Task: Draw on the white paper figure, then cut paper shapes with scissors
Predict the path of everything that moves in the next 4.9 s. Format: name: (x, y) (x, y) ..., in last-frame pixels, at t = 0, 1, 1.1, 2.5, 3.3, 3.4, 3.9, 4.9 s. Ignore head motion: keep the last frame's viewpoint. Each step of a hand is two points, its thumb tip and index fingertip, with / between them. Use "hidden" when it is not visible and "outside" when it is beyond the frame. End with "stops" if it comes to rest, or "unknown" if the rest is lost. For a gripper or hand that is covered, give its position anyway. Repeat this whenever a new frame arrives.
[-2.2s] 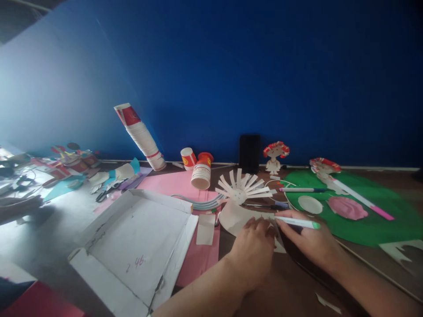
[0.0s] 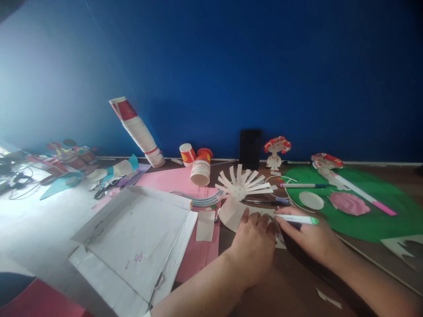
white marker with green end: (297, 218) (300, 219) (301, 219) (306, 236) (311, 246) (311, 247) (311, 246) (310, 239)
right hand: (277, 217)/(273, 215) (279, 217)/(277, 218) (280, 218)/(278, 219) (287, 232)/(284, 235) (288, 241)/(283, 239) (288, 242)/(284, 239) (287, 240)/(283, 239) (286, 236)/(282, 236)

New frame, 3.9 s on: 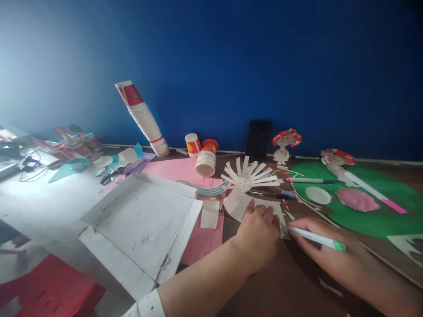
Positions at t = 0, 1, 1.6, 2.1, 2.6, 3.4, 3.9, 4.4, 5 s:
white marker with green end: (317, 238) (316, 232) (319, 228) (317, 230) (317, 231) (317, 230) (317, 230) (318, 233) (315, 233)

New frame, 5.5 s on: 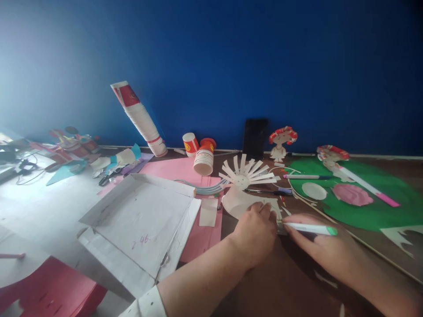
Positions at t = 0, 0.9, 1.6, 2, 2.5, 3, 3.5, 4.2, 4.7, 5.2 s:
white marker with green end: (310, 228) (310, 230) (310, 232) (313, 244) (315, 249) (315, 248) (315, 247) (314, 249) (316, 246) (318, 241)
right hand: (287, 225)/(281, 223) (288, 227)/(282, 226) (289, 230)/(284, 229) (291, 237)/(283, 234) (293, 239)/(286, 237) (292, 239)/(285, 236) (293, 239)/(286, 237) (291, 241)/(280, 234) (291, 239)/(281, 234) (289, 237)/(285, 236)

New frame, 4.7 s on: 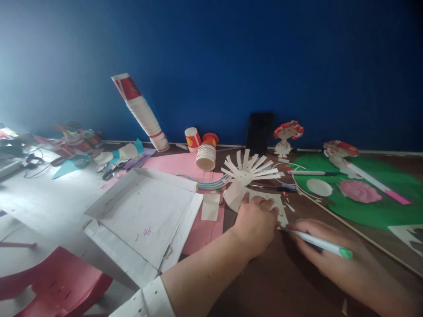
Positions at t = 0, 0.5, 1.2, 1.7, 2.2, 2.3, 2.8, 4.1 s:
white marker with green end: (320, 242) (323, 236) (324, 235) (324, 235) (323, 234) (323, 234) (323, 231) (321, 234)

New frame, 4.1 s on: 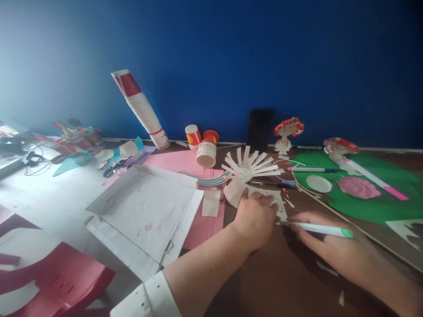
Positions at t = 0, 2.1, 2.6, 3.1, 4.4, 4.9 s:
white marker with green end: (320, 229) hidden hidden (312, 240) (340, 225) (324, 227)

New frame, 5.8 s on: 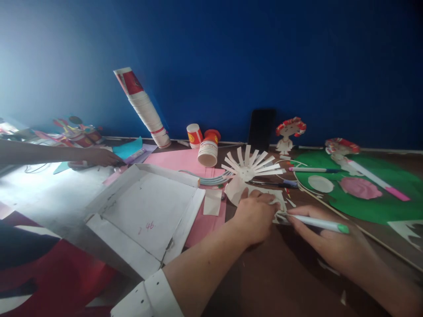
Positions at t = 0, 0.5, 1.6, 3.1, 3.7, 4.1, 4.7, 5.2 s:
right hand: (290, 218)/(287, 216) (288, 217)/(284, 216) (288, 221)/(284, 223) (289, 222)/(286, 221) (289, 222)/(285, 221) (289, 221)/(284, 220) (287, 221)/(285, 223) (286, 222)/(284, 225)

